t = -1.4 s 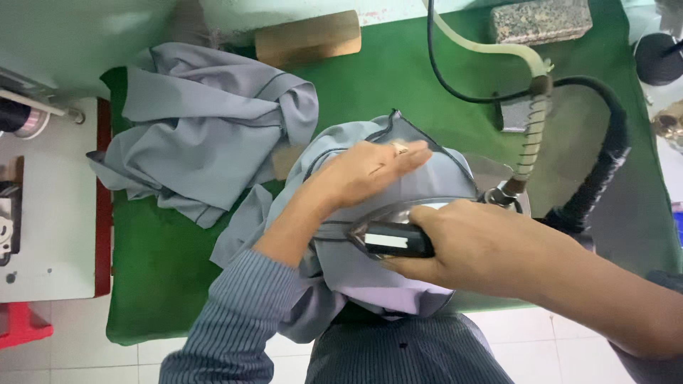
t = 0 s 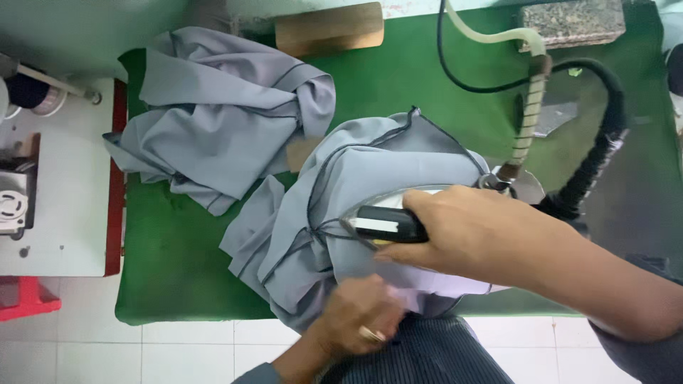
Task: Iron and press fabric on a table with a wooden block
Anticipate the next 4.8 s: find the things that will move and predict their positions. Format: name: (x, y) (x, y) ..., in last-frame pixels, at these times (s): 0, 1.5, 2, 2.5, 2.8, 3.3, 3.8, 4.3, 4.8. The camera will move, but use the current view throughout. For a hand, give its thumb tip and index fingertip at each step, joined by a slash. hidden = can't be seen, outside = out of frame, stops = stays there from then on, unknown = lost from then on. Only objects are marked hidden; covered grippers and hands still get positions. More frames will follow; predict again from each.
steam iron with black handle: (427, 222) (469, 228) (467, 230) (463, 229) (464, 230) (488, 241) (518, 254) (545, 261) (577, 271)
wooden block: (303, 154) (303, 154) (324, 139) (320, 139) (243, 172) (343, 224) (360, 229) (393, 228) (426, 232)
grey garment with dark seams: (352, 219) (369, 206) stops
left hand: (402, 317)/(395, 310) (287, 151)/(289, 142) (327, 135)/(326, 130) (313, 164)/(317, 127) (242, 186)/(258, 165) (356, 261)/(367, 214) (386, 266)/(403, 231) (424, 265)/(440, 232) (458, 270)/(478, 234)
right hand: (379, 259)/(431, 242) (430, 265)/(481, 254) (432, 262)/(489, 248) (432, 265)/(487, 254) (432, 265)/(488, 254) (458, 262)/(507, 261) (501, 267)/(538, 272) (543, 268)/(568, 273) (579, 274)/(615, 285)

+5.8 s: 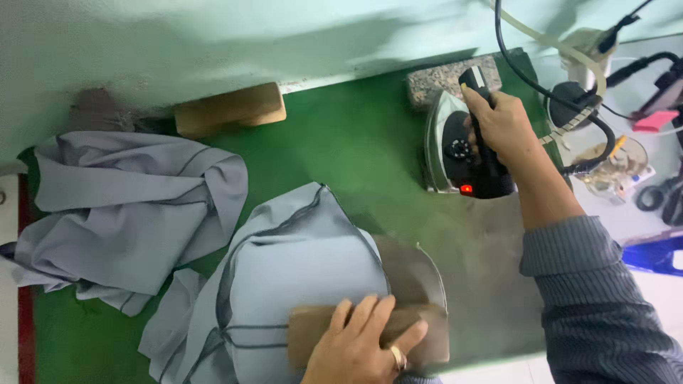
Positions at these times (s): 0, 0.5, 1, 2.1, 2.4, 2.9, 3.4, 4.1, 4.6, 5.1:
steam iron with black handle: (470, 144) (451, 128) (450, 134) stops
wooden block: (368, 336) (368, 329) (243, 184) stops
grey garment with dark seams: (277, 293) (277, 293) (277, 293) outside outside outside (306, 360) (301, 368) outside outside
left hand: (406, 347)/(420, 330) (411, 344)/(419, 317) (272, 204)/(276, 166) outside (173, 348)/(161, 356) (150, 352)/(132, 362) (235, 342)/(239, 324) outside/(284, 341) outside/(282, 341) outside/(268, 333)
right hand: (463, 92)/(471, 128) (440, 71)/(448, 91) (443, 374)/(434, 353) outside (484, 342)/(500, 349) (457, 321)/(472, 334) (444, 293)/(456, 301) (460, 284)/(464, 292) (412, 311)/(405, 292) outside/(273, 328)

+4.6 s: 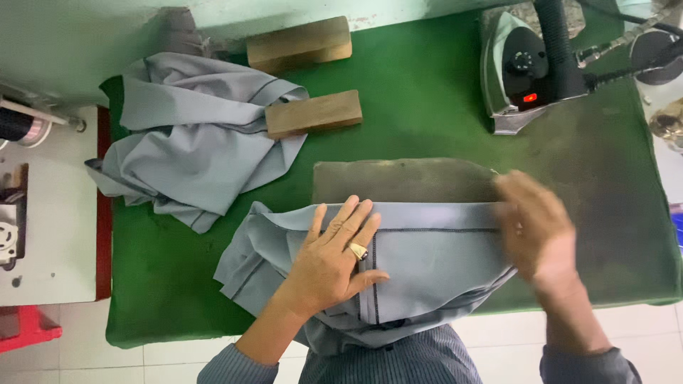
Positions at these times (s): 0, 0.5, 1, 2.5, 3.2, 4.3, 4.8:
steam iron with black handle: (534, 66) (534, 66) (534, 66) (420, 200) (333, 203) (434, 215) (456, 215)
grey garment with dark seams: (368, 272) (367, 268) (375, 260) (357, 275) stops
left hand: (388, 279)/(377, 223) (381, 278)/(362, 216) (408, 263)/(384, 204) (298, 224)/(292, 196) (388, 329)/(383, 296) (293, 232)/(274, 186) (323, 196)/(313, 165)
right hand: (500, 215)/(497, 192) (376, 270)/(365, 214) (574, 127)/(585, 100) (358, 215)/(418, 208) (258, 223)/(321, 216) (389, 233)/(431, 221) (423, 234)/(480, 226)

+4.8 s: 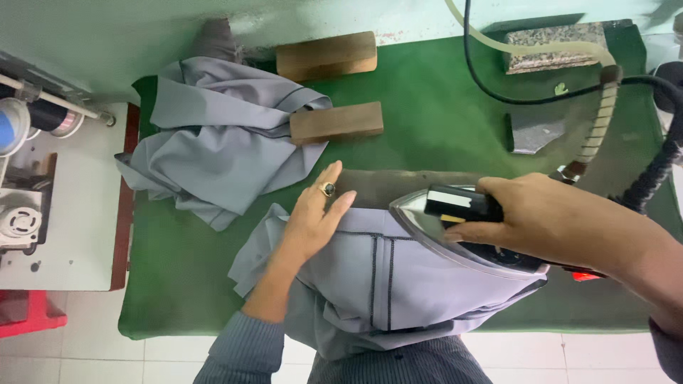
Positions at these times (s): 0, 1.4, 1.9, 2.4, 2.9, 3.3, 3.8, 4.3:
steam iron with black handle: (477, 227) (516, 224) (576, 238) (570, 235) (573, 233) (602, 230) (656, 161) (583, 87)
wooden block: (336, 123) (341, 121) (359, 130) (372, 219) (363, 206) (408, 217) (511, 226) (514, 220)
left hand: (349, 200)/(339, 170) (363, 158)/(375, 116) (369, 162)/(366, 113) (401, 252)/(429, 225) (392, 244)/(416, 208) (442, 253)/(471, 224) (543, 253)/(581, 233) (559, 259)/(597, 219)
right hand: (449, 241)/(506, 237) (471, 207)/(514, 219) (541, 192)/(590, 231) (535, 199)/(587, 227) (543, 190)/(584, 217) (586, 183)/(618, 208) (642, 107)/(679, 147) (591, 22)/(590, 42)

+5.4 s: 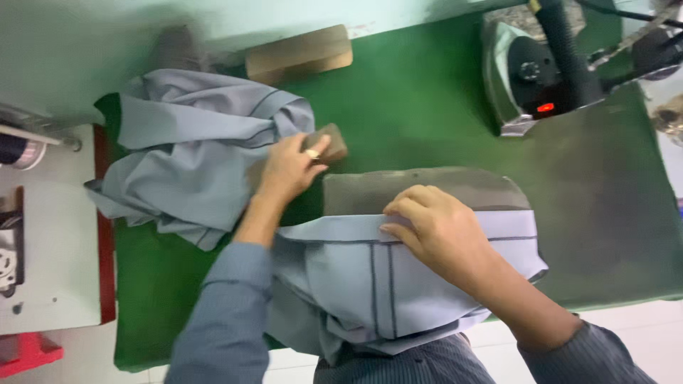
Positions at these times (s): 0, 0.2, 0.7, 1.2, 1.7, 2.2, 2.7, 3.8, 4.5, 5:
wooden block: (299, 156) (301, 166) (329, 150) stops
grey garment with dark seams: (384, 279) (386, 281) (422, 305) (392, 311) (401, 282) (370, 282) (251, 258) (340, 234) (340, 235) (338, 227)
left hand: (324, 171)/(329, 144) (324, 186)/(320, 184) (309, 277)/(303, 270) (251, 320)/(238, 291) (299, 226)/(305, 226) (303, 256)/(300, 243) (137, 124)/(138, 104) (384, 278)/(378, 249) (410, 265)/(402, 276) (343, 266)/(337, 255)
right hand: (388, 227)/(392, 218) (370, 239)/(381, 221) unknown

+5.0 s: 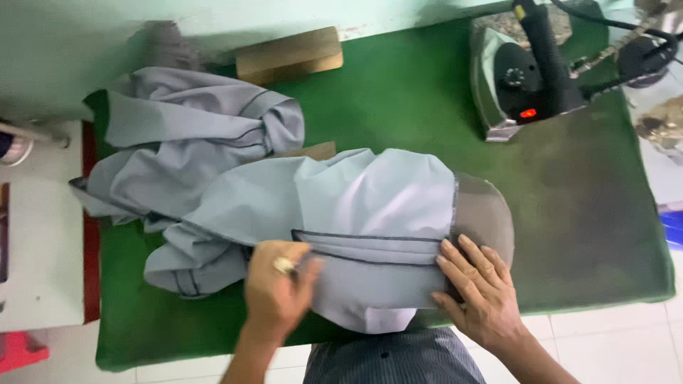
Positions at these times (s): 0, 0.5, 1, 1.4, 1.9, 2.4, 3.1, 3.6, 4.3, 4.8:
steam iron with black handle: (526, 81) (534, 73) (578, 173) (533, 287) (381, 262) (369, 259) (351, 254) (454, 255) (394, 260) (443, 236)
wooden block: (311, 151) (311, 151) (311, 151) (311, 151) (311, 151) (311, 151) (311, 151) (311, 151) (311, 151) (288, 127)
left hand: (320, 268)/(315, 258) (457, 304)/(442, 260) (456, 315)/(438, 267) (428, 328)/(414, 272) (370, 358)/(354, 356) (401, 345)/(405, 329) (459, 368)/(469, 352) (358, 297)/(323, 245) (292, 137)/(294, 130) (294, 158)/(276, 129)
right hand: (433, 300)/(440, 266) (522, 59)/(558, 44) (580, 158)/(621, 186) (505, 317)/(573, 319) (335, 284)/(376, 280) unknown

